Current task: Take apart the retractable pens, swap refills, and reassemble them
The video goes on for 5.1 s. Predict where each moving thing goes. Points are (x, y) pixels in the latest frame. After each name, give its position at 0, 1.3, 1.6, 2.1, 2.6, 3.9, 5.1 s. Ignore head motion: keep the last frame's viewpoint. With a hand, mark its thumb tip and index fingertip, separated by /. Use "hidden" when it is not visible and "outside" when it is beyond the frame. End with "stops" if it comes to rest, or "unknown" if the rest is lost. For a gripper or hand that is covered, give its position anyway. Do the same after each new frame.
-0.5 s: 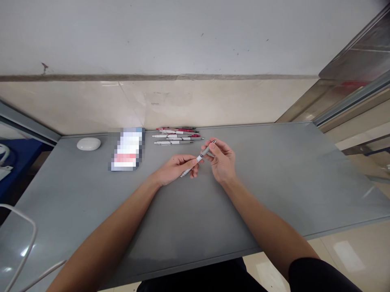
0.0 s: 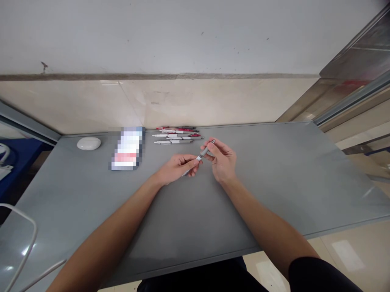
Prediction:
white pen barrel: (193, 166) (193, 168) (192, 169) (192, 172) (192, 176) (184, 164) (185, 168)
gray pen grip section: (207, 149) (208, 148) (207, 148) (207, 149) (215, 140) (198, 140) (204, 139)
black ink refill: hidden hidden hidden (201, 158) (203, 157) (183, 147) (195, 153)
left hand: (199, 161)/(200, 169) (199, 163)/(201, 164) (201, 166)/(201, 164) (198, 165)/(203, 167) (198, 168)/(203, 165) (185, 156)/(187, 150) (190, 164)/(193, 157)
right hand: (210, 144)/(209, 141) (211, 144)/(209, 139) (209, 145)/(208, 140) (211, 144)/(209, 139) (221, 137)/(220, 133) (201, 141)/(195, 142) (204, 148)/(202, 145)

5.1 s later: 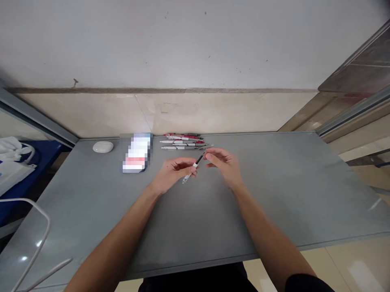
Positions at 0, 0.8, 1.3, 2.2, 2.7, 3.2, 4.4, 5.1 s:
white pen barrel: (190, 173) (194, 173) (185, 169) (188, 165) (190, 164) (187, 164) stops
black ink refill: (199, 159) (203, 161) (213, 153) (207, 167) stops
left hand: (195, 169)/(197, 163) (201, 173)/(202, 169) (188, 164)/(191, 160) (187, 159)/(190, 156) (190, 165)/(187, 155) (189, 165)/(185, 154) stops
right hand: (208, 155)/(206, 152) (207, 156)/(206, 152) (224, 143)/(220, 139) (210, 156)/(205, 153) (207, 157)/(206, 155) (209, 157)/(208, 155) (208, 157)/(207, 155) (211, 156)/(209, 153)

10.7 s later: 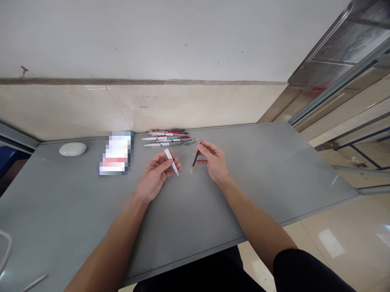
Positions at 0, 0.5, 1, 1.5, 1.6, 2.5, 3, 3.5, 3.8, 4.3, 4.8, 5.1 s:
white pen barrel: (172, 162) (168, 160) (168, 159) (173, 162) (175, 161) (178, 160) (190, 160) (188, 164) (187, 164) (185, 163) (176, 160) (169, 158)
black ink refill: (196, 157) (196, 159) (194, 160) (193, 162) (193, 161) (195, 159) (212, 145) (203, 150) (198, 152) (196, 151) (182, 145) (165, 141)
left hand: (173, 160)/(174, 155) (169, 157)/(169, 153) (169, 157)/(168, 152) (175, 161)/(174, 153) (177, 162)/(176, 154) (180, 158)/(181, 151) (199, 161)/(199, 160) (197, 164)/(199, 162) (195, 164)/(196, 165) (194, 161)/(195, 160) (181, 157)/(183, 155) (170, 154)/(174, 150)
right hand: (200, 146)/(197, 145) (200, 146)/(196, 145) (198, 150)/(195, 148) (197, 151)/(193, 150) (197, 149)/(194, 148) (200, 146)/(196, 144) (222, 135)/(220, 134) (213, 140)/(211, 139) (204, 145)/(202, 144) (203, 145)/(202, 144) (197, 144)/(192, 142) (196, 145)/(191, 142)

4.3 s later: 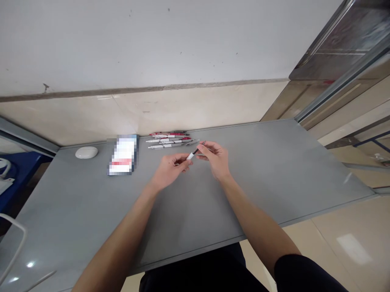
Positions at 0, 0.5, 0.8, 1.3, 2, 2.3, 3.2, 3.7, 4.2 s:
white pen barrel: (185, 163) (176, 161) (169, 159) (170, 159) (170, 159) (170, 160) (167, 159) (169, 160) (163, 159)
gray pen grip section: (193, 142) (193, 142) (193, 142) (191, 141) (190, 139) (190, 145) (199, 142) (191, 150) (198, 146)
black ink refill: (195, 152) (182, 146) (166, 143) (167, 144) (167, 144) (165, 145) (162, 144) (167, 145) (156, 143)
left hand: (193, 161)/(194, 160) (181, 158)/(183, 156) (171, 155)/(174, 151) (171, 155)/(174, 153) (171, 156)/(174, 153) (170, 155)/(173, 153) (167, 156)/(170, 152) (171, 157)/(172, 153) (163, 153)/(166, 152)
right hand: (201, 146)/(200, 145) (195, 145)/(192, 143) (197, 145)/(191, 143) (194, 142)/(189, 144) (191, 141)/(186, 140) (192, 144)/(189, 134) (201, 142)/(199, 136) (193, 151)/(190, 143) (199, 146)/(200, 139)

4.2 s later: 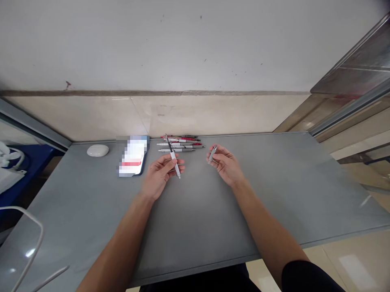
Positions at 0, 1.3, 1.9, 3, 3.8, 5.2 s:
white pen barrel: (176, 165) (192, 166) (190, 167) (188, 172) (192, 175) (190, 175)
gray pen grip section: (212, 154) (231, 145) (209, 150) (204, 158) (209, 159) (205, 161)
black ink refill: (171, 148) (206, 158) (200, 158) hidden hidden hidden
left hand: (176, 160)/(179, 157) (199, 167)/(200, 164) (196, 167)/(198, 168) (194, 172)/(195, 169) (199, 173)/(200, 180) (195, 174)/(196, 180)
right hand: (214, 154)/(214, 148) (231, 143)/(236, 141) (208, 150)/(212, 146) (203, 157)/(207, 153) (212, 155)/(213, 153) (208, 157)/(209, 154)

